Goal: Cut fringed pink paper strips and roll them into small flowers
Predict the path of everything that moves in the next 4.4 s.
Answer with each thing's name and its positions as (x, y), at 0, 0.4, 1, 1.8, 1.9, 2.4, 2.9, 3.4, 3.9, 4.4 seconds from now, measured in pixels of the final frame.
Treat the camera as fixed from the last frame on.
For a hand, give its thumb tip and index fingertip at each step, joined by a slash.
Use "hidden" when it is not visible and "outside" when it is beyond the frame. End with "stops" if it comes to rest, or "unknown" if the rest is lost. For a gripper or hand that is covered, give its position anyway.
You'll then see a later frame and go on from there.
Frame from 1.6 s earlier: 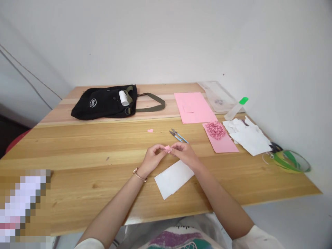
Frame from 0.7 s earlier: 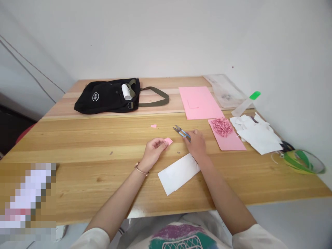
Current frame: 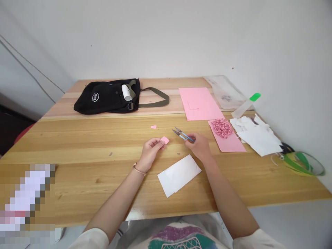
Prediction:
small fringed pink paper piece: (165, 140) (162, 139) (162, 138) (162, 139) (163, 140) (170, 147) (168, 146) (165, 142) (140, 127) (142, 140)
blue-handled thread snips: (184, 136) (180, 135) (180, 139) (176, 142) (176, 142) (179, 138) (184, 137) (182, 136) (168, 127) (168, 127)
left hand: (166, 141)/(164, 144) (162, 141)/(162, 143) (162, 140)/(162, 143) (162, 140)/(163, 142) (164, 141)/(164, 144) (170, 148)/(169, 150) (168, 147)/(167, 150) (165, 142)/(163, 147) (132, 120)/(142, 133) (143, 130)/(138, 151)
right hand: (185, 141)/(185, 138) (184, 139)/(180, 139) (183, 134)/(178, 146) (176, 139)/(176, 148) (176, 140)/(175, 147) (176, 142)/(177, 144) (187, 143)/(185, 138) (186, 141)/(184, 138) (169, 110)/(156, 113) (151, 114)/(146, 135)

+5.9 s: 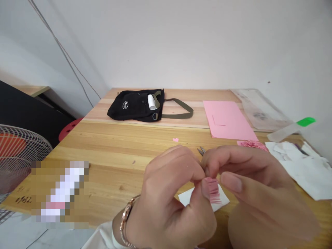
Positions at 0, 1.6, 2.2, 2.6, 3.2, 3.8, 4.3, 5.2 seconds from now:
small fringed pink paper piece: (212, 190) (227, 183) (215, 191) (220, 193) (217, 193) (218, 196) (220, 196) (221, 197)
left hand: (206, 177)/(209, 202) (228, 178)/(230, 200) (209, 176)/(218, 205) (224, 176)/(215, 205) (213, 175)/(216, 204) (213, 183)/(219, 209) (203, 187)/(219, 207) (206, 184)/(218, 211)

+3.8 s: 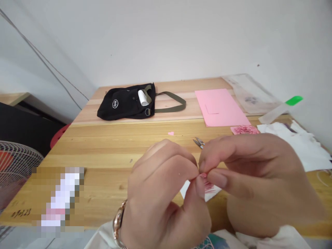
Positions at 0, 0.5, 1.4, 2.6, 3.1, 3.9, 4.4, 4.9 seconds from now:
small fringed pink paper piece: (207, 183) (209, 183) (210, 184) hidden hidden (215, 177) (213, 180) (217, 183)
left hand: (202, 171)/(209, 196) (193, 176)/(209, 193) (196, 173)/(207, 197) (193, 156)/(191, 188) unknown
right hand: (201, 175)/(205, 180) (210, 181)/(205, 182) (204, 183)/(208, 187) unknown

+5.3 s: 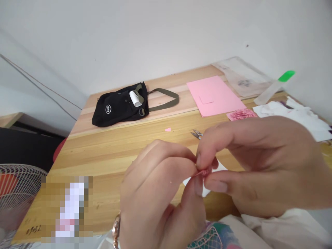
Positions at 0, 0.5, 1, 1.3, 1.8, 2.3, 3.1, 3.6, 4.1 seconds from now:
small fringed pink paper piece: (204, 173) (205, 174) (205, 178) (206, 178) (209, 178) (203, 176) (183, 142) (181, 147) (186, 146)
left hand: (202, 168)/(215, 180) (204, 174)/(215, 186) (197, 171)/(208, 183) (204, 174)/(211, 185) (204, 172)/(215, 184) (193, 173)/(207, 182) (175, 148)/(182, 141) (171, 153)/(179, 153) (177, 155)/(183, 155)
right hand: (198, 178)/(201, 174) (201, 174)/(204, 176) (208, 168)/(207, 177) (202, 171)/(207, 177) (203, 181)/(209, 180) (205, 172)/(201, 176) (186, 143)/(192, 154) (180, 154)/(186, 157) (184, 151)/(183, 156)

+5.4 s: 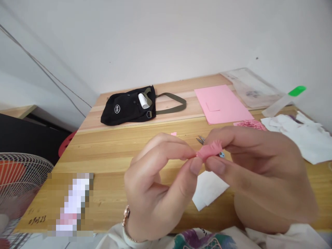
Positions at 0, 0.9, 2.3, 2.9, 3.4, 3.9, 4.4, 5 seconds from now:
small fringed pink paper piece: (209, 151) (212, 155) (212, 160) (212, 160) (214, 160) (214, 160) (214, 161) (213, 158)
left hand: (197, 158)/(206, 159) (207, 169)/(214, 166) (208, 170)/(208, 163) (214, 170)/(211, 167) (217, 180)/(213, 166) (219, 172)/(216, 171) (212, 170)/(213, 170) (222, 180)/(212, 160)
right hand: (202, 156)/(203, 164) (207, 160)/(206, 169) (205, 170)/(208, 175) (203, 165)/(205, 170) (203, 169)/(203, 172) (202, 167)/(204, 174) (205, 167)/(205, 175) (209, 160)/(206, 169)

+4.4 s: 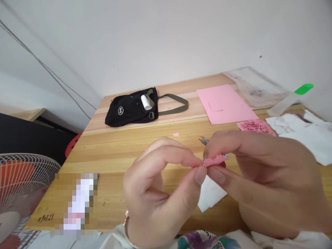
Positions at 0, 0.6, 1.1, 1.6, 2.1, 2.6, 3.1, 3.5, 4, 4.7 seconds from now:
small fringed pink paper piece: (214, 161) (214, 158) (214, 159) (216, 161) (234, 201) (254, 212) (251, 189) (251, 190) (253, 197) (265, 209)
left hand: (212, 170)/(212, 170) (221, 179)/(212, 160) (215, 170)/(212, 165) (215, 184)/(212, 162) unknown
right hand: (205, 167)/(205, 175) (209, 160)/(206, 169) (211, 166)/(207, 173) (212, 165)/(212, 172) (223, 187)/(233, 210) (239, 200)/(262, 218) (237, 184)/(254, 198) (239, 188)/(254, 198) (244, 200)/(255, 209) (253, 212)/(274, 222)

